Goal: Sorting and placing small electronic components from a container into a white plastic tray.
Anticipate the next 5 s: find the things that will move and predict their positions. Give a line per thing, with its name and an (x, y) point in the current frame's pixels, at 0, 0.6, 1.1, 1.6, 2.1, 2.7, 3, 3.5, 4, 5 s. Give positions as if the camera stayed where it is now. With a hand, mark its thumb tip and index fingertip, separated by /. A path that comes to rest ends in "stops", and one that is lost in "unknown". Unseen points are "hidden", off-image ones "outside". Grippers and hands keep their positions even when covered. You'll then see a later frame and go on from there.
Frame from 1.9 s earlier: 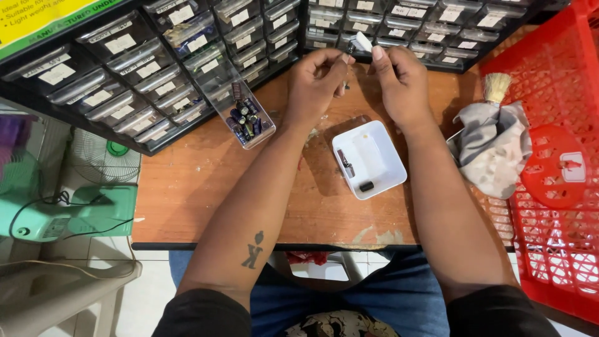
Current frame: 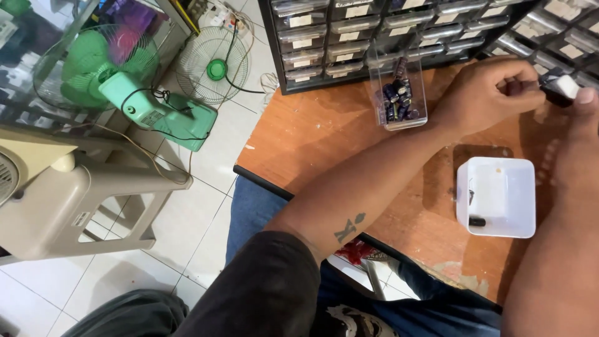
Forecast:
white toothbrush: (567, 87) (563, 88) (555, 87) (566, 86) (564, 82) (563, 80) (566, 81) (566, 80) (567, 81) (553, 86)
left hand: (539, 97)/(524, 103) (542, 104)/(523, 105) (545, 100)/(532, 100) (534, 94)/(533, 99) (536, 92)/(538, 95) (530, 88)/(534, 89) (534, 93)/(538, 96) stops
right hand: (592, 115)/(554, 98) (582, 94)/(574, 103) (582, 88)/(576, 110) (577, 88)/(573, 106) (578, 84)/(572, 105) (575, 84)/(565, 107) (580, 84)/(569, 105) (577, 85)/(571, 104) (582, 84)/(568, 103) (567, 87)/(561, 99)

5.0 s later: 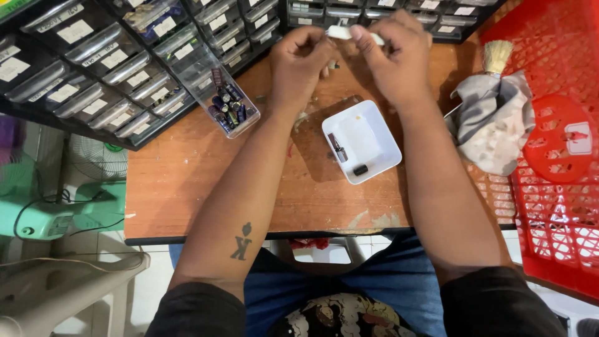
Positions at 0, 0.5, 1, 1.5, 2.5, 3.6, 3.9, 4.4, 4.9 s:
white toothbrush: (346, 34) (349, 30) (351, 28) (347, 32) (345, 34) (358, 21) (342, 31) (360, 22) (357, 22)
small dark capacitor: (328, 35) (333, 35) (328, 28) (328, 32) (327, 37) (333, 28) (326, 36) (324, 22) (327, 23)
left hand: (333, 48)/(334, 47) (335, 47)/(335, 52) (326, 44)/(328, 46) (331, 45)/(331, 50) (336, 46)/(332, 52) (331, 46)/(332, 48) (330, 45)/(330, 47) (320, 42)/(323, 42) (322, 41)/(324, 44)
right hand: (353, 31)/(361, 40) (357, 27)/(366, 39) (356, 28)/(366, 41) (354, 27)/(362, 41) (351, 33)/(360, 42) (365, 20)/(371, 39) (351, 31)/(358, 41) (365, 23)/(375, 37) (363, 23)/(372, 43)

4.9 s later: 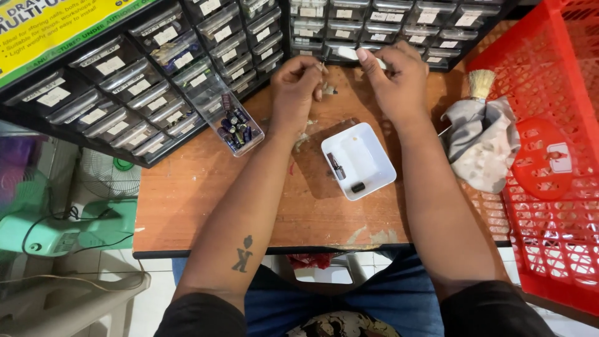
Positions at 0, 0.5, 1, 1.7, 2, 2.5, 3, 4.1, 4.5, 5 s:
white toothbrush: (354, 54) (346, 59) (342, 61) (342, 61) (340, 65) (350, 58) stops
small dark capacitor: (327, 55) (328, 61) (327, 65) (328, 64) (329, 63) (331, 63) (335, 70) (328, 61) stops
left hand: (323, 71)/(324, 73) (328, 73)/(328, 78) (330, 75)/(330, 76) (330, 76)/(331, 77) (332, 77)/(332, 79) (329, 75)/(331, 79) (332, 79)/(333, 82) (327, 73)/(327, 78) (326, 73)/(328, 78) (322, 72)/(324, 74)
right hand: (359, 55)/(368, 72) (352, 60)/(358, 71) (350, 61)/(358, 73) (350, 60)/(359, 74) (347, 63)/(355, 70) (357, 57)/(365, 74) (352, 59)/(361, 74) stops

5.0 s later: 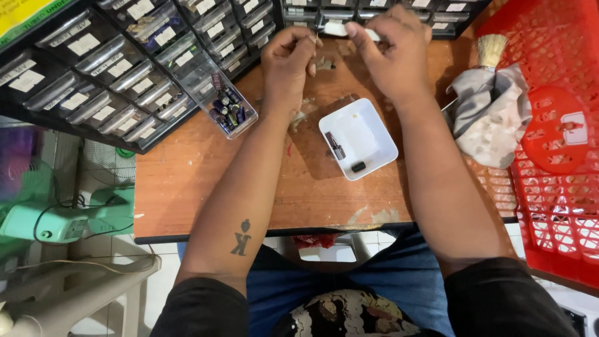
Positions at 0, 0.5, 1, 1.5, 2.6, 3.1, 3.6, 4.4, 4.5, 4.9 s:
white toothbrush: (343, 30) (348, 27) (387, 23) (437, 12) (382, 69) (328, 160) (418, 49) (396, 32) (396, 32) (358, 26)
small dark capacitor: (319, 30) (323, 31) (344, 41) (385, 18) hidden hidden hidden hidden hidden hidden
brown capacitor with silver stripe: (339, 153) (339, 153) (339, 153) (339, 153) (339, 153) (348, 112) (360, 62) (351, 52) (349, 52) (327, 29)
left hand: (316, 44)/(318, 46) (321, 46)/(323, 52) (338, 60)/(338, 65) (341, 59)/(338, 65) (336, 54)/(340, 63) (329, 51)/(331, 63) (329, 46)/(339, 54) (347, 62)/(347, 61) (345, 63)/(346, 63) (331, 42)/(330, 34)
right hand: (347, 31)/(359, 41) (355, 24)/(361, 42) (347, 35)/(358, 44) (380, 14)/(388, 15) (377, 63)/(369, 58) (342, 169)/(337, 147) (363, 66)/(368, 63) (359, 42)/(370, 54) (358, 44)/(369, 52) (374, 27)/(357, 51)

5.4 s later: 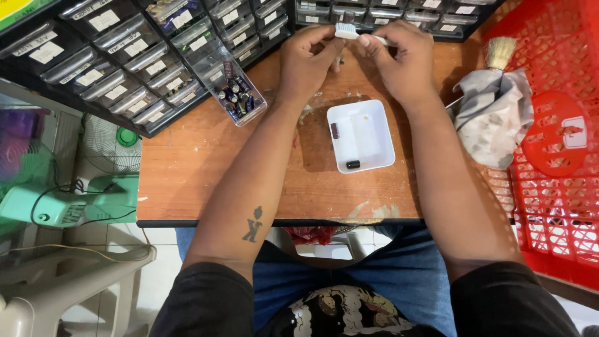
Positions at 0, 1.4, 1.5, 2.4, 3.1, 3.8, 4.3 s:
white toothbrush: (356, 35) (365, 22) (352, 33) (364, 24) (363, 24) (369, 19) (370, 17)
brown capacitor with silver stripe: (339, 28) (338, 18) (336, 28) (338, 18) (339, 16) (340, 15) (350, 18)
left hand: (344, 39)/(348, 34) (340, 33)/(342, 29) (340, 37)/(341, 26) (333, 35)/(338, 37) (335, 32)/(339, 37) (335, 28)/(339, 38) (346, 33)/(348, 29)
right hand: (362, 36)/(368, 41) (368, 30)/(379, 37) (362, 37)/(370, 41) (367, 32)/(377, 37) (369, 29)/(377, 39) (374, 24)/(379, 40) (379, 18)/(376, 38)

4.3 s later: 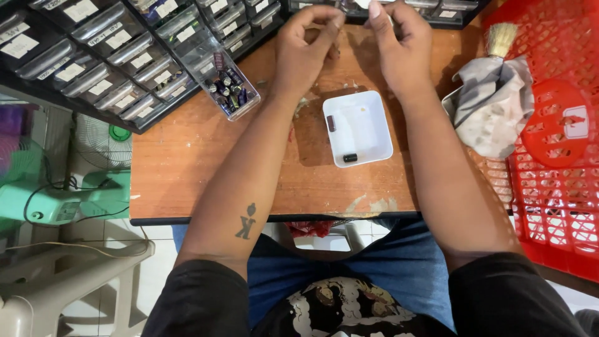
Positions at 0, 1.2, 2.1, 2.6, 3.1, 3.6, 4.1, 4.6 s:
white toothbrush: (366, 4) (355, 7) (353, 20) (364, 12) (368, 5) (355, 18) (368, 7) (352, 17)
left hand: (341, 21)/(343, 17) (337, 19)/(338, 24) (339, 29)/(342, 28) (342, 26)/(341, 37) (341, 24)/(341, 37) (342, 27)/(344, 37) (341, 29)/(342, 40) (338, 29)/(337, 42)
right hand: (375, 5)/(372, 26) (367, 16)/(368, 34) (357, 19)/(366, 30) (369, 8)/(384, 27) (373, 2)/(390, 34) (361, 12)/(383, 41) (372, 3)/(394, 38) (358, 11)/(384, 41)

